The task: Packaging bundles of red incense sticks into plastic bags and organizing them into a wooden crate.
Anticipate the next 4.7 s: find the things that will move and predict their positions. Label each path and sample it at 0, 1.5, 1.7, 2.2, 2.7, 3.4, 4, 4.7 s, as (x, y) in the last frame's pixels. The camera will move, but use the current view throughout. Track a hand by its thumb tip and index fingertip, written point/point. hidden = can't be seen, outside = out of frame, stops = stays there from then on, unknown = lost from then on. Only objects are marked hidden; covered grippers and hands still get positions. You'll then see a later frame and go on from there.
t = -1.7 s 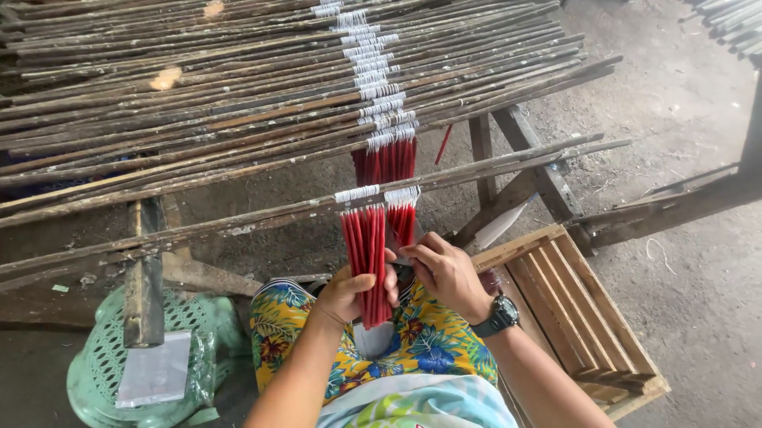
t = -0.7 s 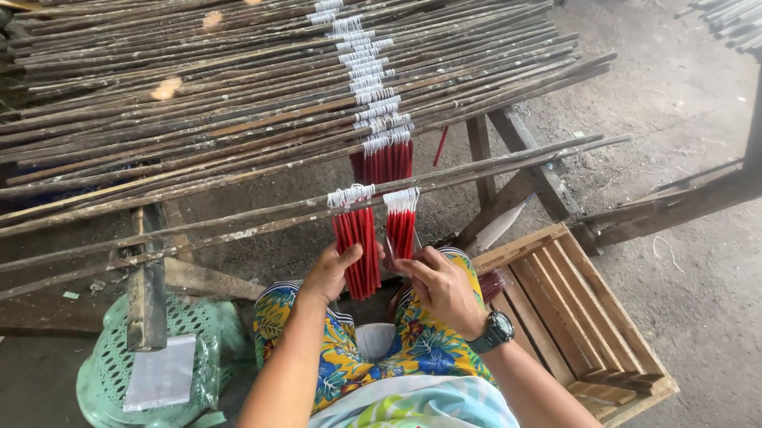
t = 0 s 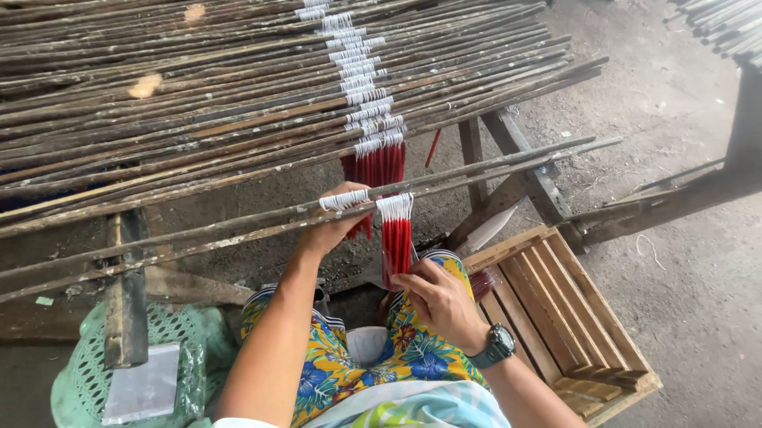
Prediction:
bundle of red sticks with white loops: (355, 216) (336, 212) (340, 211) (349, 224) (359, 225) (370, 231) (382, 251) outside
red stick bundle in clear bag: (396, 240) (391, 219) (394, 217) (395, 217) (391, 218) (395, 219) (398, 261) outside
long wooden rod: (292, 210) (266, 190) (267, 191) (267, 204) (271, 215) (271, 215) (273, 222) outside
long wooden rod: (310, 222) (310, 222) (310, 222) (310, 222) (310, 222) (310, 222) (311, 244) outside
left hand: (377, 210)/(371, 203) (358, 205)/(345, 199) (367, 210)/(351, 204) (379, 219)/(360, 211) (356, 234)/(338, 212) (356, 253)/(346, 239) (312, 241)/(279, 223) outside
right hand: (412, 286)/(395, 281) (387, 278)/(378, 258) (396, 269)/(386, 259) (393, 254)/(391, 251) (393, 245)/(392, 242) (399, 236)/(393, 234) (402, 240)/(393, 238) outside

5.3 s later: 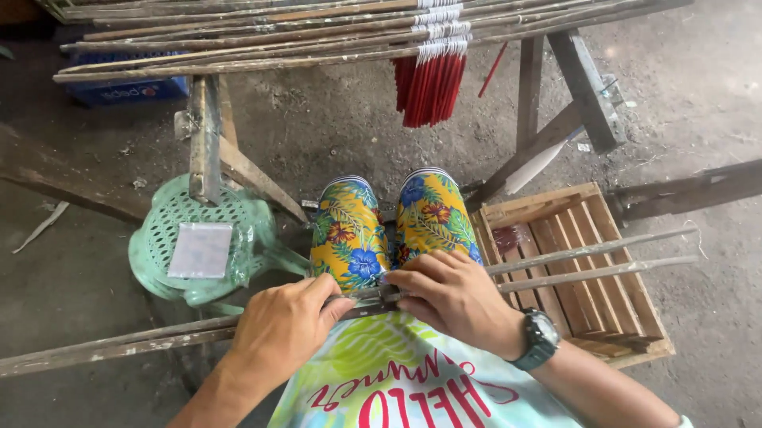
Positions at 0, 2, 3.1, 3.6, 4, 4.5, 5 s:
bundle of red sticks with white loops: hidden (374, 259) (412, 265) (411, 265) (413, 276) (404, 287) (387, 273)
red stick bundle in clear bag: hidden (374, 259) (412, 265) (411, 265) (413, 276) (404, 287) (387, 273)
long wooden rod: (339, 302) (207, 333) hidden hidden hidden (13, 417) hidden
long wooden rod: (351, 311) (213, 345) hidden hidden hidden (55, 391) hidden
left hand: (351, 307)/(323, 306) (79, 339)/(72, 360) unknown
right hand: (397, 303)/(389, 277) (385, 280)/(384, 260) (425, 271)/(427, 259) (430, 265)/(415, 256) (442, 258)/(431, 252) (421, 263)/(412, 257) (424, 275)/(400, 250)

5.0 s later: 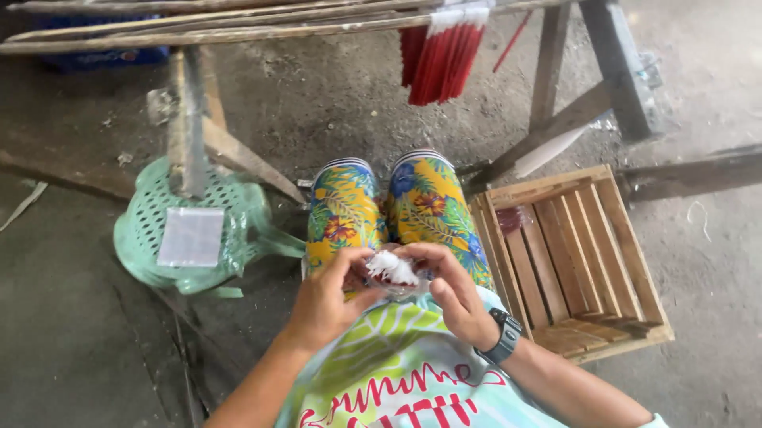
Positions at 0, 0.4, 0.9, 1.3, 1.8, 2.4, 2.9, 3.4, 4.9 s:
bundle of red sticks with white loops: (391, 273) (429, 255) (481, 229) (505, 214) (503, 227) (521, 214) (533, 231) (554, 228) (585, 197)
red stick bundle in clear bag: (391, 273) (429, 255) (481, 229) (505, 214) (503, 227) (521, 214) (533, 231) (554, 228) (585, 197)
left hand: (379, 292)/(364, 256) (396, 276)/(394, 265) (448, 242)/(425, 249) (472, 235)/(453, 241) (490, 237)/(464, 240) (488, 255)/(493, 239) (477, 223)/(472, 223) (492, 236)/(481, 233) (574, 193)/(572, 167)
right hand: (434, 282)/(405, 249) (443, 277)/(440, 264) (513, 223)/(497, 217) (510, 238)/(504, 226) (521, 211)/(510, 211) (555, 238)/(531, 236) (571, 242)/(555, 244) (572, 256)/(560, 249) (519, 221)/(513, 205)

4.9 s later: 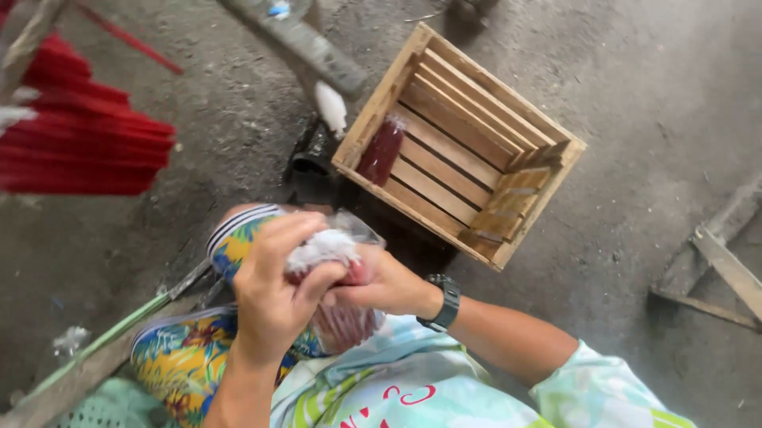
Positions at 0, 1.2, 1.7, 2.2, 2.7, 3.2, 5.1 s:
bundle of red sticks with white loops: (337, 289) (400, 165) (405, 162) (396, 151) stops
red stick bundle in clear bag: (337, 289) (400, 165) (405, 162) (396, 151) stops
bundle of red sticks with white loops: hidden hidden hidden hidden hidden outside (57, 375)
right hand: (327, 298)/(314, 271) (402, 154)/(409, 159) (402, 166)/(419, 160) (407, 158)/(418, 158) (331, 196)/(322, 187) (51, 136)/outside (6, 70)/outside

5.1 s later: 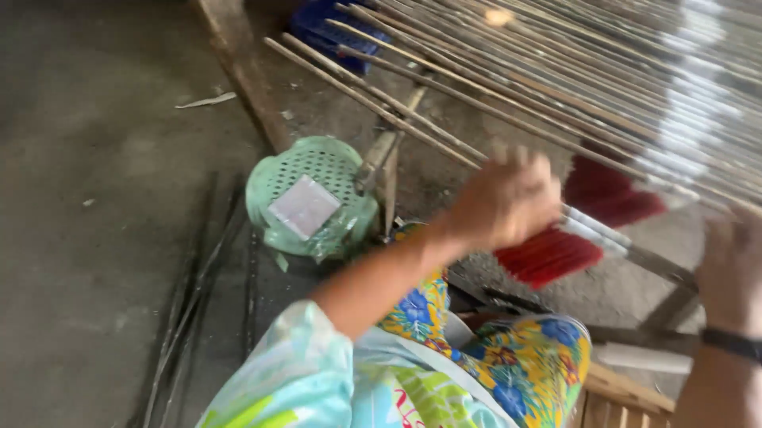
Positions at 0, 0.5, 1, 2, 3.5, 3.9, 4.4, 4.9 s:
long wooden rod: (488, 170) (487, 172) (513, 181) (561, 187) (600, 202) stops
long wooden rod: (488, 160) (491, 168) (513, 171) (520, 180) (542, 188) stops
bundle of red sticks with white loops: (550, 253) (565, 227) (543, 243) (620, 235) (624, 242) stops
bundle of red sticks with white loops: (550, 238) (566, 222) (540, 230) (597, 228) (595, 218) stops
clear plastic bag: hidden (302, 201) (299, 205) (325, 205) (491, 310) (479, 295) (549, 295) (535, 311)
left hand: (554, 201)/(535, 207) (309, 214)/(295, 216) (295, 212)/(290, 215) (308, 214)/(304, 215) (505, 284)/(478, 288) (438, 210)/(431, 231) (553, 367)/(523, 342) (517, 313)/(504, 315)
right hand: (715, 222)/(726, 210) (662, 270)/(673, 287) (663, 267)/(684, 244) (608, 287)/(647, 257) (503, 334)/(491, 330) (537, 343)/(526, 337) (545, 336)/(540, 345) (544, 341)/(548, 337)

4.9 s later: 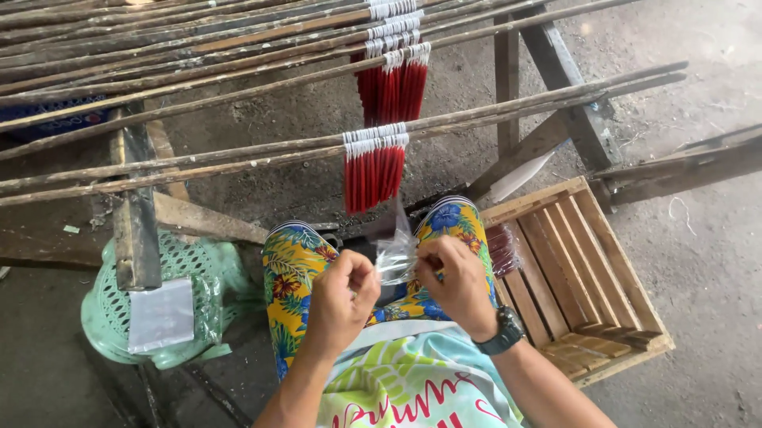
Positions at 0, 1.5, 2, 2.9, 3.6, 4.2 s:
bundle of red sticks with white loops: (374, 175) (359, 199) (375, 225) (388, 196) (395, 190) (376, 194)
clear plastic bag: (394, 247) (446, 179) (424, 211) (412, 273) (416, 266) (409, 260)
left hand: (375, 268)/(370, 276) (375, 198)/(397, 190) (395, 258)/(413, 225) (416, 212)/(411, 193) (422, 215)/(416, 198) (413, 212)/(405, 202)
right hand: (423, 259)/(422, 256) (485, 185)/(473, 188) (437, 206)/(433, 201) (425, 250)/(423, 249) (438, 236)/(436, 240) (404, 233)/(415, 212)

